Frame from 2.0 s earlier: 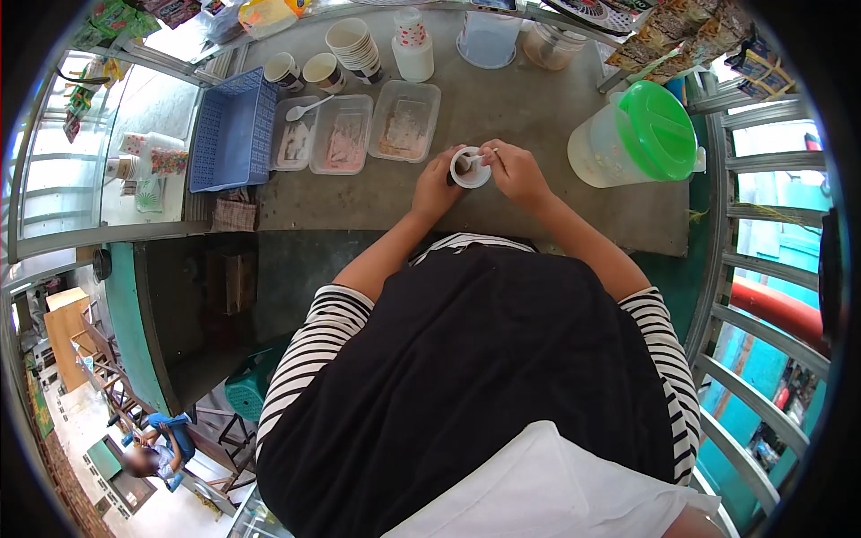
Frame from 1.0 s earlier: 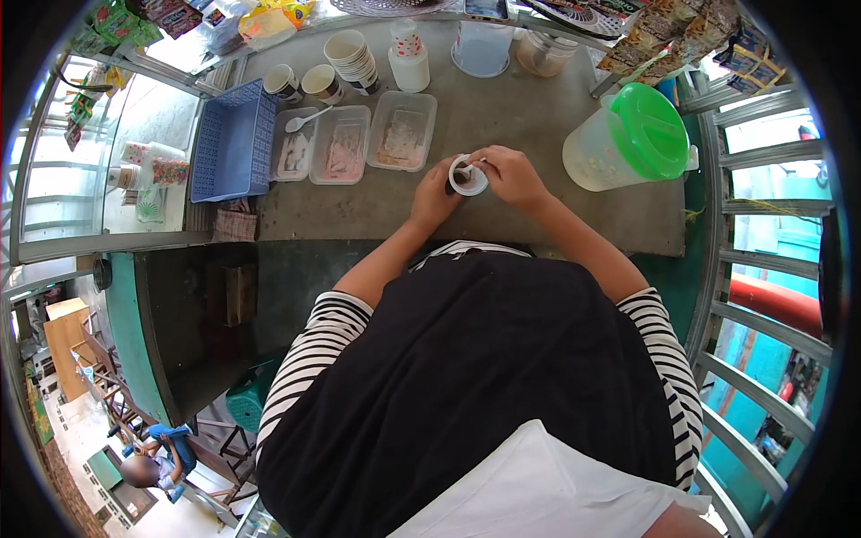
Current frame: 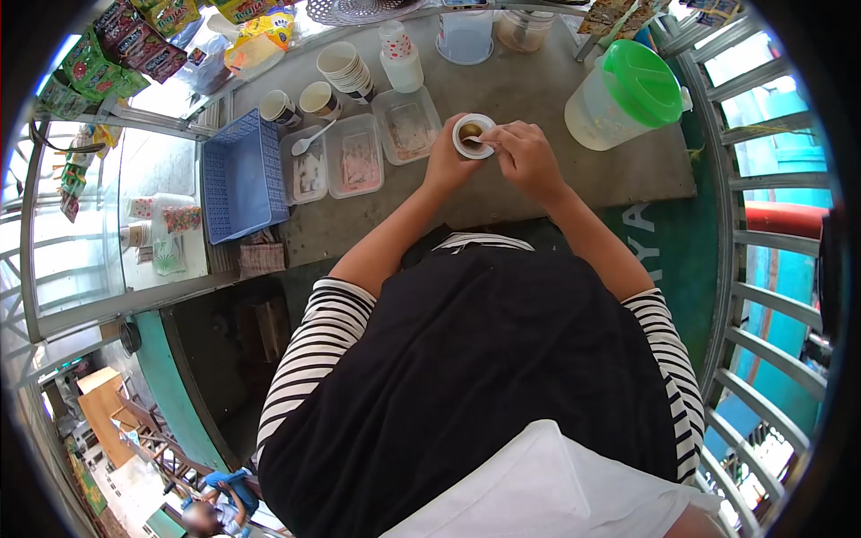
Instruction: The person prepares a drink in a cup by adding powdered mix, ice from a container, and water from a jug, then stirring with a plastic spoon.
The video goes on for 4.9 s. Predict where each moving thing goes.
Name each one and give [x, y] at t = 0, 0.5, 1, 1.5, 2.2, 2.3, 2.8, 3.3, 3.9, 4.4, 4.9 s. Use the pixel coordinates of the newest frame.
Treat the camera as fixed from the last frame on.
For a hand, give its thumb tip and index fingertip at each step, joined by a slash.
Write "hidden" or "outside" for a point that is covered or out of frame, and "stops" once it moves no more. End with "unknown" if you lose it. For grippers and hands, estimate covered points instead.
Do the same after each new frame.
white-rimmed drink cup: [474, 137] [461, 129] [458, 146] [446, 143] [432, 133] [423, 124] [379, 113] [356, 126] [418, 101] [537, 73] [548, 82]
white plastic stirring spoon: [480, 140] [464, 129] [454, 143] [452, 135] [415, 122] [406, 114] [401, 104] [358, 109] [440, 92] [567, 67] [581, 73]
left hand: [488, 150]/[470, 117] [471, 145]/[456, 102] [461, 168]/[461, 128] [450, 165]/[448, 124] [439, 150]/[425, 98] [434, 144]/[414, 93] [395, 132]/[362, 90] [385, 134]/[335, 92] [443, 115]/[403, 66] [552, 91]/[532, 42] [564, 102]/[537, 55]
right hand: [495, 143]/[486, 137] [491, 132]/[481, 122] [468, 143]/[462, 135] [469, 148]/[457, 139] [426, 115]/[413, 107] [418, 106]/[405, 95] [415, 89]/[411, 92] [377, 90]/[375, 91] [458, 93]/[451, 90] [589, 76]/[585, 69] [597, 64]/[587, 65]

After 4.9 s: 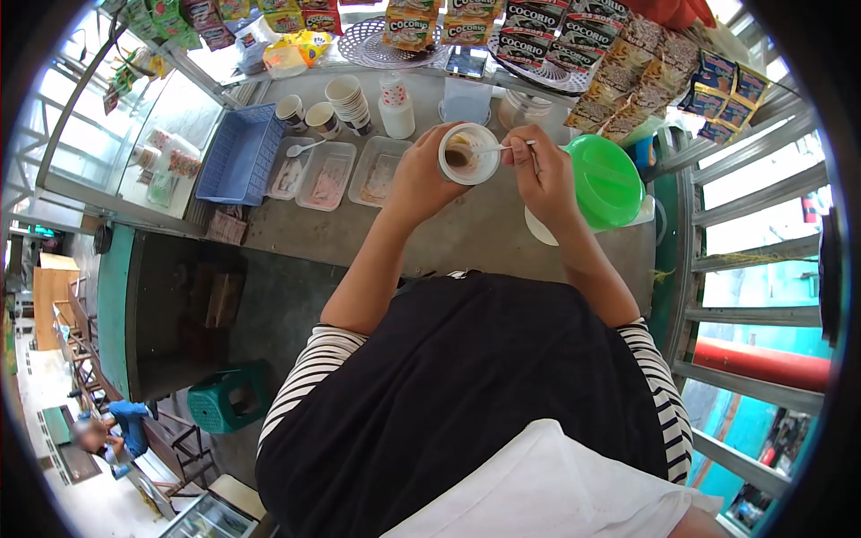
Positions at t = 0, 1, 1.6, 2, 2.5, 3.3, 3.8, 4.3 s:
white-rimmed drink cup: [468, 153] [472, 145] [453, 150] [458, 147] [447, 132] [467, 170] [457, 169] [428, 170]
white plastic stirring spoon: [494, 148] [509, 152] [483, 148] [500, 150] [505, 133] [485, 159] [483, 168] [455, 162]
left hand: [479, 175]/[466, 127] [482, 166]/[464, 112] [462, 170]/[447, 120] [467, 166]/[454, 119] [466, 157]/[441, 109] [473, 196]/[465, 141] [464, 194]/[453, 141] [443, 188]/[422, 138]
right hand: [511, 142]/[505, 143] [531, 147]/[520, 149] [510, 160]/[512, 157] [500, 156]/[499, 154] [552, 133]/[537, 132] [506, 157]/[502, 158] [510, 153]/[499, 162] [495, 162]/[482, 159]

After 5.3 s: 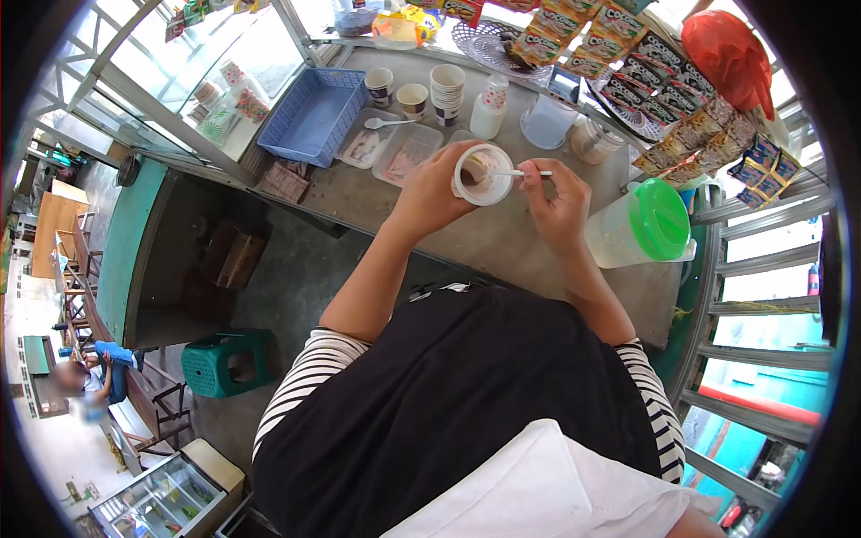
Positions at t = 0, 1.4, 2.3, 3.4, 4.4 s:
white-rimmed drink cup: [483, 175] [392, 163] [373, 163] [384, 159] [443, 170]
white plastic stirring spoon: [507, 172] [418, 177] [416, 159] [412, 170] [468, 178]
left hand: [487, 195]/[482, 144] [395, 175]/[389, 134] [392, 189]/[378, 142] [392, 175]/[379, 133] [459, 199]/[441, 150]
right hand: [522, 170]/[522, 166] [438, 179]/[432, 179] [458, 181]/[455, 168] [425, 166]/[424, 171] [479, 183]/[483, 164]

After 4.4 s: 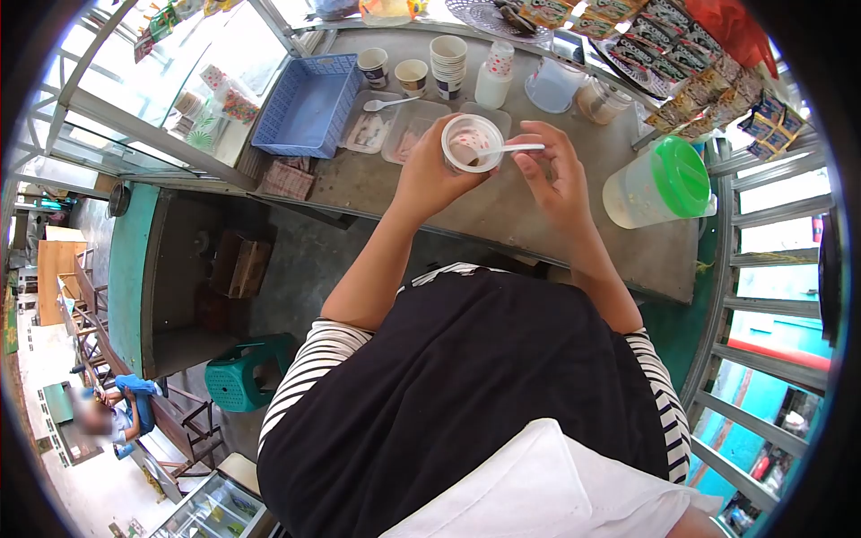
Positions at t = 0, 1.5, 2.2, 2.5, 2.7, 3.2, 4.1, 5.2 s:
white-rimmed drink cup: [472, 144] [538, 201] [540, 204] [540, 206] [539, 205] [528, 208] stops
white plastic stirring spoon: [504, 149] [550, 185] [541, 185] [533, 190] [534, 188] [518, 192] [517, 195] [519, 204]
water jug with green lid: [658, 183] [645, 169] [631, 180] [626, 180] [621, 181] [612, 187] stops
left hand: [494, 173]/[467, 122] [543, 220]/[527, 197] [544, 220]/[531, 196] [548, 223]/[533, 194] [545, 222]/[531, 193] [539, 220]/[522, 197] [541, 224]/[528, 196] [542, 224]/[529, 192]
right hand: [518, 154]/[519, 134] [682, 147]/[662, 133] [658, 152]/[640, 137] [649, 151]/[630, 135] [640, 153]/[622, 138] [620, 158]/[607, 141] [606, 164]/[594, 145] [611, 156]/[597, 140]

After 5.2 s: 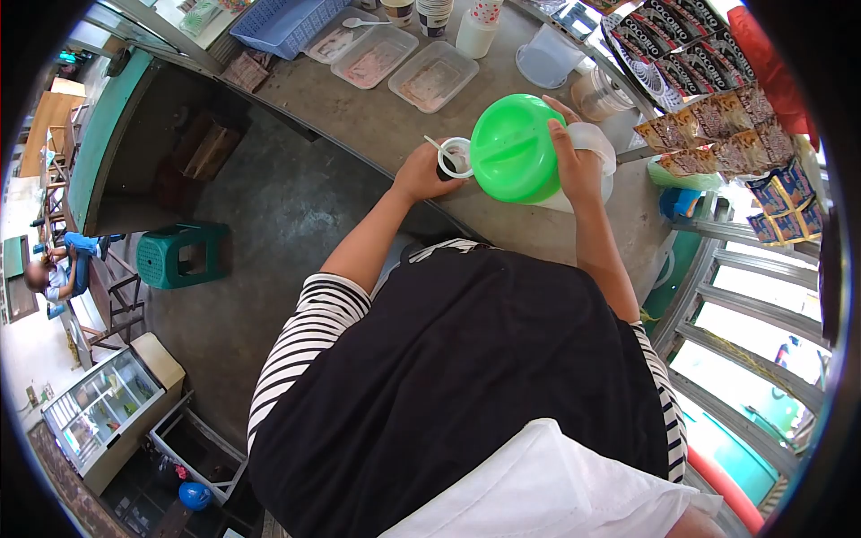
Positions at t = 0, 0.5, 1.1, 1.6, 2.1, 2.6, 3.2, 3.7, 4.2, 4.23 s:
white-rimmed drink cup: [455, 159] [462, 159] [456, 154] [393, 122] [301, 94] [270, 90] [282, 89] [359, 89] [356, 94] [357, 98]
white plastic stirring spoon: [443, 151] [446, 158] [438, 156] [375, 130] [287, 106] [255, 100] [266, 99] [337, 91] [334, 96] [336, 98]
water jug with green lid: [533, 152] [554, 153] [623, 177] [612, 168] stops
white plastic scooping spoon: [363, 23] [363, 23] [363, 23] [363, 23] [363, 23] [359, 22] [371, 13] [453, 53] [463, 78] [463, 76]
left hand: [460, 180]/[459, 143] [463, 178]/[462, 149] [470, 174]/[457, 139] [413, 134]/[392, 111] [319, 98]/[296, 83] [282, 97]/[272, 80] [295, 97]/[284, 79] [369, 104]/[364, 79] [374, 106]/[357, 84] [376, 109]/[358, 86]
right hand: [551, 120]/[545, 102] [590, 125]/[577, 107] [684, 184]/[670, 162] [685, 205]/[678, 180] [523, 212]/[531, 211] [369, 31]/[371, 19] [382, 14]/[384, 9] [477, 52]/[480, 51] [481, 72]/[481, 72] [480, 71]/[480, 71]

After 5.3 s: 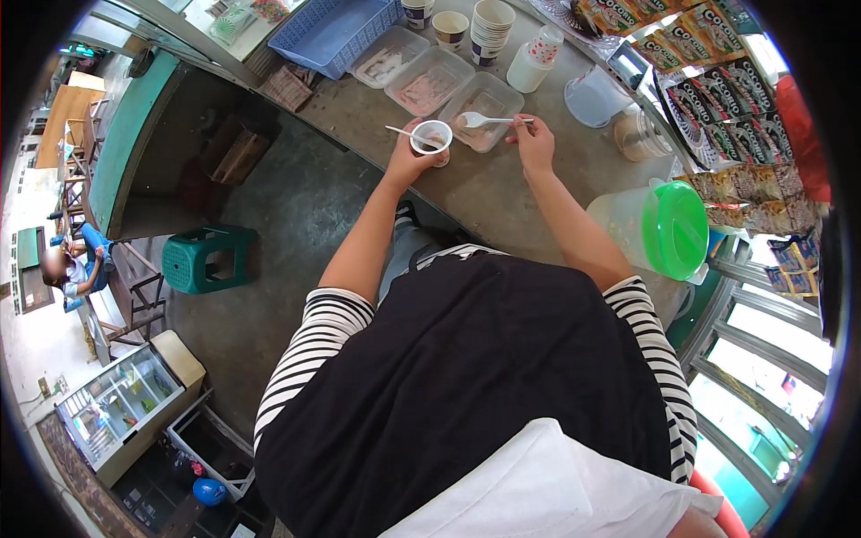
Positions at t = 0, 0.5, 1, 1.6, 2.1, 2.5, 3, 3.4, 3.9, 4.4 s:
white-rimmed drink cup: [430, 139] [433, 139] [437, 139] [440, 138] [440, 139] [443, 138] [447, 146] stops
white plastic stirring spoon: [408, 134] [412, 135] [418, 137] [424, 143] [427, 147] [430, 157] [452, 147] [457, 140] [457, 147] [454, 148]
white plastic scooping spoon: [492, 121] [504, 113] [479, 118] [477, 115] [483, 130] [463, 126] stops
left hand: [446, 155]/[423, 118] [450, 157]/[434, 125] [447, 156]/[434, 131] [452, 153]/[434, 125] [455, 156]/[437, 127] [453, 161]/[441, 132] stops
right hand: [516, 116]/[512, 116] [533, 111]/[529, 111] [505, 109]/[501, 108] [501, 113]/[499, 107] [495, 134]/[500, 126] [430, 168]/[429, 153] [462, 148]/[463, 146] [472, 143]/[467, 140] [471, 144]/[466, 141] [458, 149]/[459, 148]

